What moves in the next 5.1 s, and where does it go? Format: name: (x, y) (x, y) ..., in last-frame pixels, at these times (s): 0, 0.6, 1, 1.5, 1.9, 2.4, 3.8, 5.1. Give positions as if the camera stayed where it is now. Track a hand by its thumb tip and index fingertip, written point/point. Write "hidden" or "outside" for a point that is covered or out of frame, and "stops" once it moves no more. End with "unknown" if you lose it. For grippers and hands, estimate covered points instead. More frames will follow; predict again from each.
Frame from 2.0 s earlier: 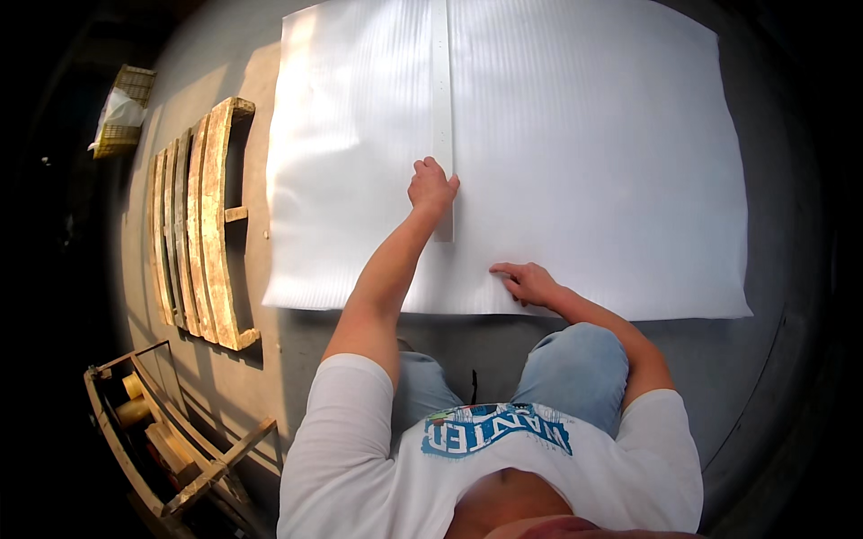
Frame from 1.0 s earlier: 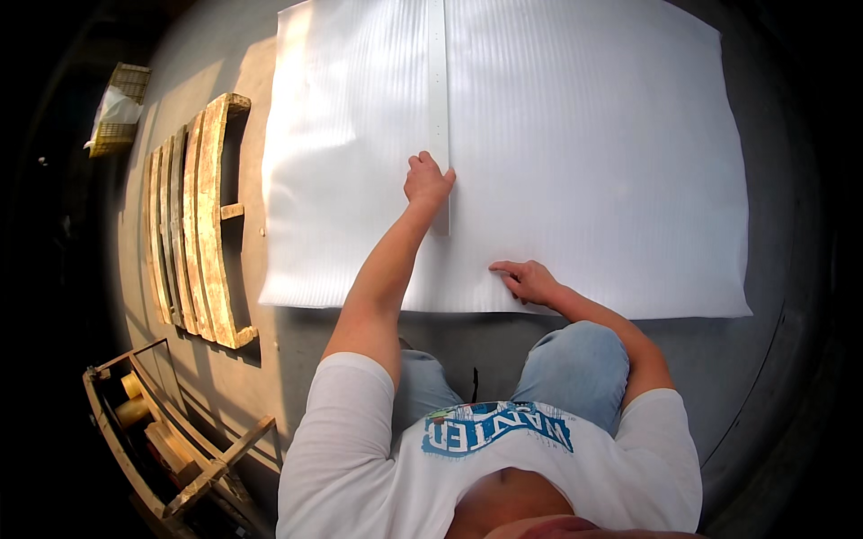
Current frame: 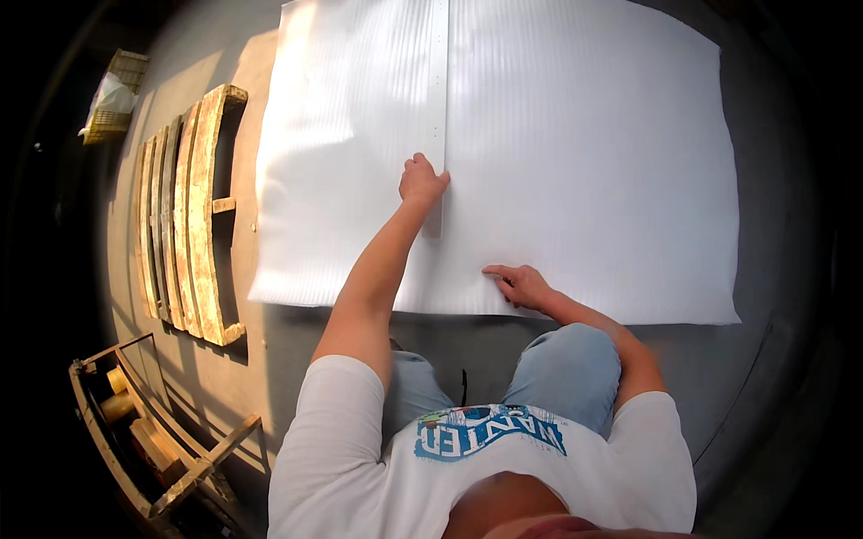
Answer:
long white slat with small holes: (437, 97) (404, 100) (405, 97) (421, 128) (439, 144) (435, 144) (624, 287) (596, 282)
left hand: (447, 174)/(419, 162) (416, 171)/(389, 165) (417, 169)/(389, 162) (438, 164)/(409, 156) (458, 178)/(429, 171) (452, 177)/(423, 169) (535, 288)/(550, 267) (487, 288)/(493, 265)
right hand: (501, 280)/(486, 272) (500, 280)/(486, 272) (501, 278)/(486, 272) (508, 278)/(492, 270) (501, 278)/(484, 270) (498, 278)/(483, 270) (484, 316)/(482, 307) (634, 288)/(627, 271)

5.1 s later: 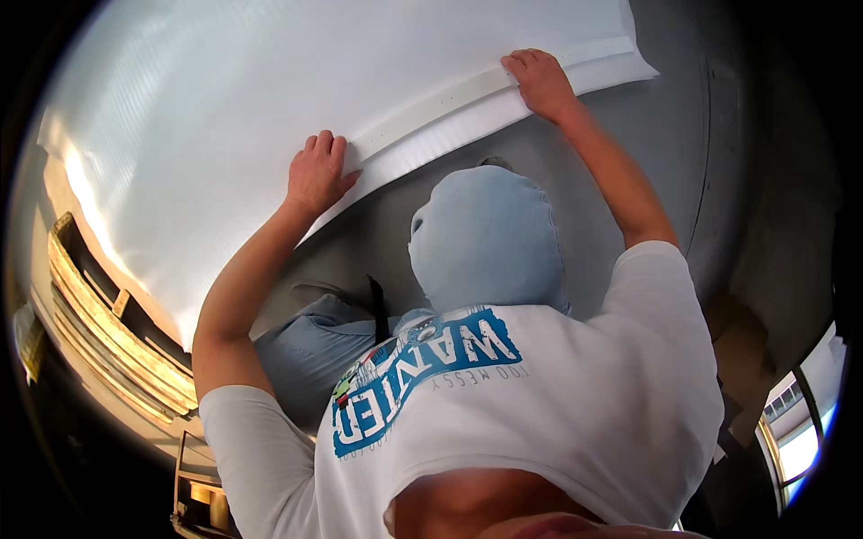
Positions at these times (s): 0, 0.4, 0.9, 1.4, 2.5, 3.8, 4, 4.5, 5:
long white slat with small holes: (472, 90) (462, 98) (469, 104) (471, 102) (478, 102) (472, 119) (466, 113) (467, 121) hidden
left hand: (353, 173)/(341, 147) (336, 186)/(324, 168) (342, 186)/(333, 164) (317, 207)/(310, 197) (324, 192)/(331, 218) (327, 184)/(333, 209) (315, 199)/(323, 221) (322, 203)/(327, 226) (325, 383)/(323, 386)
right hand: (528, 74)/(507, 59) (532, 79)/(515, 62) (536, 89)/(519, 72) (532, 90)/(516, 71) (538, 92)/(519, 72) (529, 105)/(512, 93) (510, 94)/(503, 91) (514, 111)/(504, 87) (498, 81)/(499, 75)

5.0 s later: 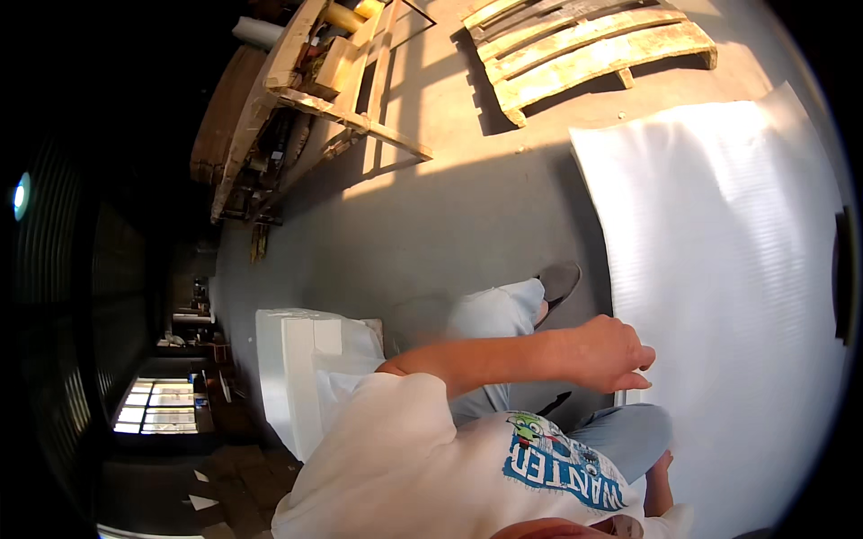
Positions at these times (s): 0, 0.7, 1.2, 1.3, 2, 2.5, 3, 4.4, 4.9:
left hand: (639, 385)/(624, 367) (635, 370)/(635, 354) (586, 492)/(592, 482) (585, 486)/(594, 473) (588, 460)/(610, 443) (568, 450)/(586, 437) (576, 449)/(590, 438) (618, 394)/(615, 385) (619, 411)/(620, 397)
right hand: (649, 444)/(651, 446) (647, 320)/(642, 317) (658, 374)/(655, 375) (649, 404)/(651, 401) (748, 347)/(764, 333) (761, 401)/(765, 390) (710, 506)/(716, 510) (587, 351)/(590, 347) (579, 350)/(582, 346)

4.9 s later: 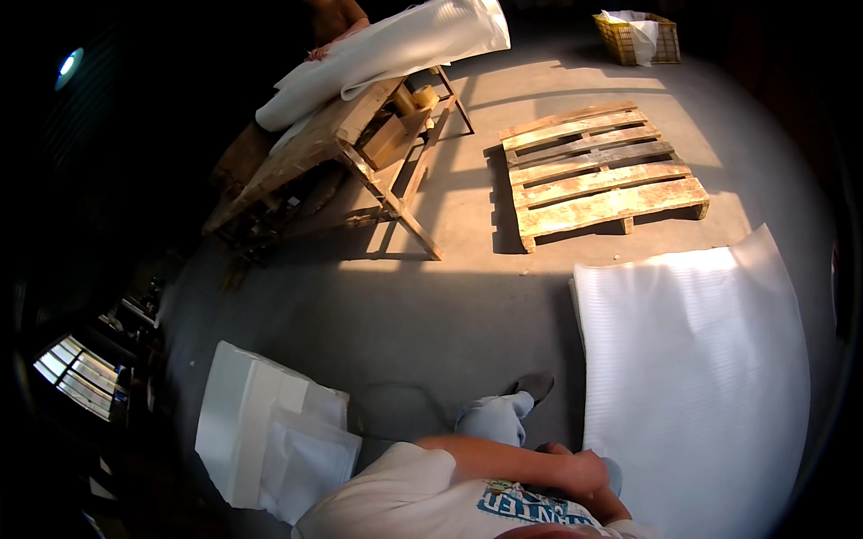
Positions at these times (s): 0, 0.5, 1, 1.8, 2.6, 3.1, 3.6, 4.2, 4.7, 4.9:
long white slat with small holes: (571, 526) (571, 526) (571, 526) (571, 526) (571, 526) (571, 526) (571, 526) (571, 526) (571, 526) outside
left hand: (586, 495)/(586, 484) (585, 499)/(587, 488) (584, 501)/(587, 491) (583, 499)/(586, 488) (581, 502)/(583, 490) (581, 504)/(586, 492) (583, 506)/(586, 495) (576, 494)/(593, 481) (591, 464)/(605, 460) (601, 453)/(617, 450)
right hand: (538, 452)/(541, 449) (539, 453)/(542, 450) (538, 453)/(540, 451) (539, 451)/(541, 449) (538, 451)/(540, 449) (543, 451)/(544, 449) (546, 452)/(547, 449) (632, 421)/(627, 419) outside outside

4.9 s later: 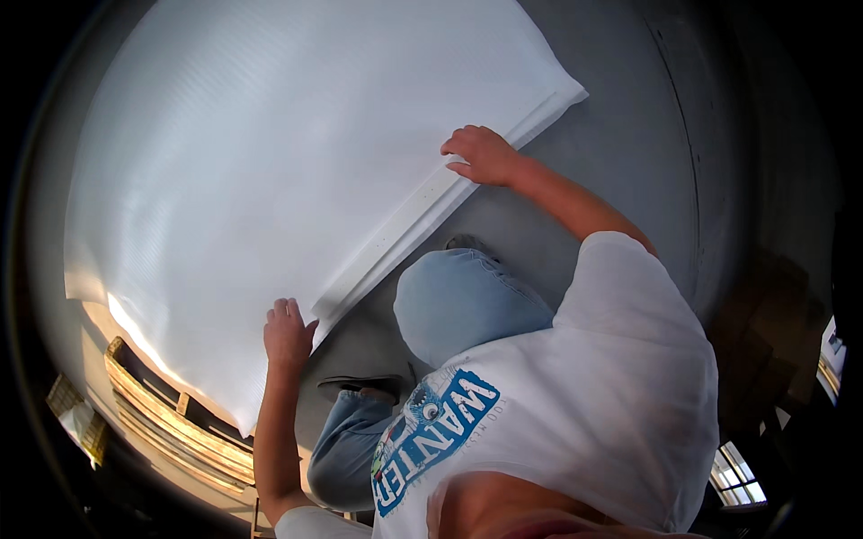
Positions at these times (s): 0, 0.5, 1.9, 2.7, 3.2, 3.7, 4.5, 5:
long white slat with small holes: (442, 181) (462, 161) (409, 124) hidden outside (427, 87) (362, 145) (330, 214)
left hand: (314, 321)/(297, 307) (356, 292)/(335, 266) (338, 242)/(324, 231) (371, 226)/(353, 206) (417, 256)/(406, 226) (359, 244)/(358, 235) (389, 250)/(386, 222) (395, 243)/(374, 232)
right hand: (451, 167)/(448, 158) (497, 138)/(488, 128) (494, 131)/(478, 101) outside outside (408, 102)/(407, 86) (429, 144)/(412, 119) (390, 183)/(364, 171)

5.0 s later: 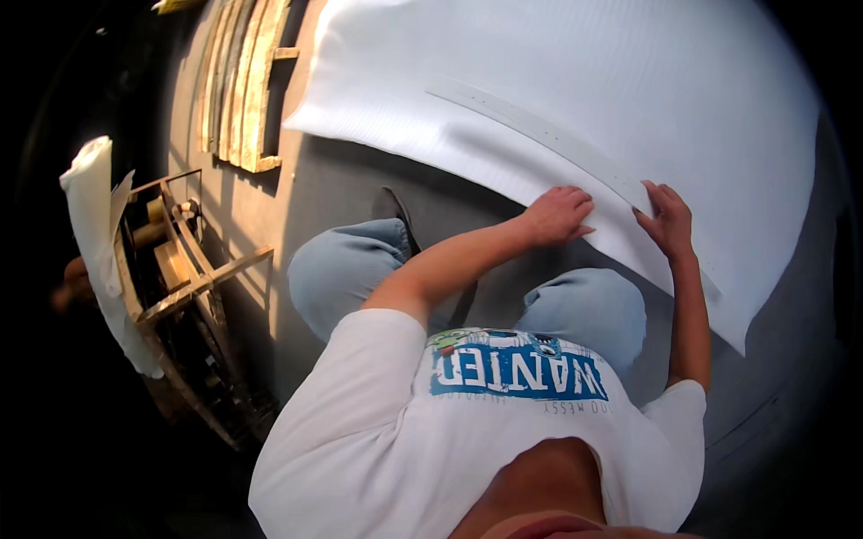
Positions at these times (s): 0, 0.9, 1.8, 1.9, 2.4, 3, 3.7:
long white slat with small holes: (593, 162) (635, 224) (612, 210) (614, 210) (631, 224) (513, 140) (614, 188)
left hand: (583, 232)/(587, 208) (530, 223)/(543, 204) (466, 149)/(460, 159) (467, 149)/(463, 161) (474, 151)/(465, 164) (486, 152)/(474, 160) (471, 146)/(456, 149)
right hand: (639, 211)/(643, 184) (648, 245)/(655, 225) (662, 253)/(666, 225) (664, 254)/(668, 226) (686, 273)/(689, 250) (585, 178)/(570, 137) (651, 232)/(655, 206)

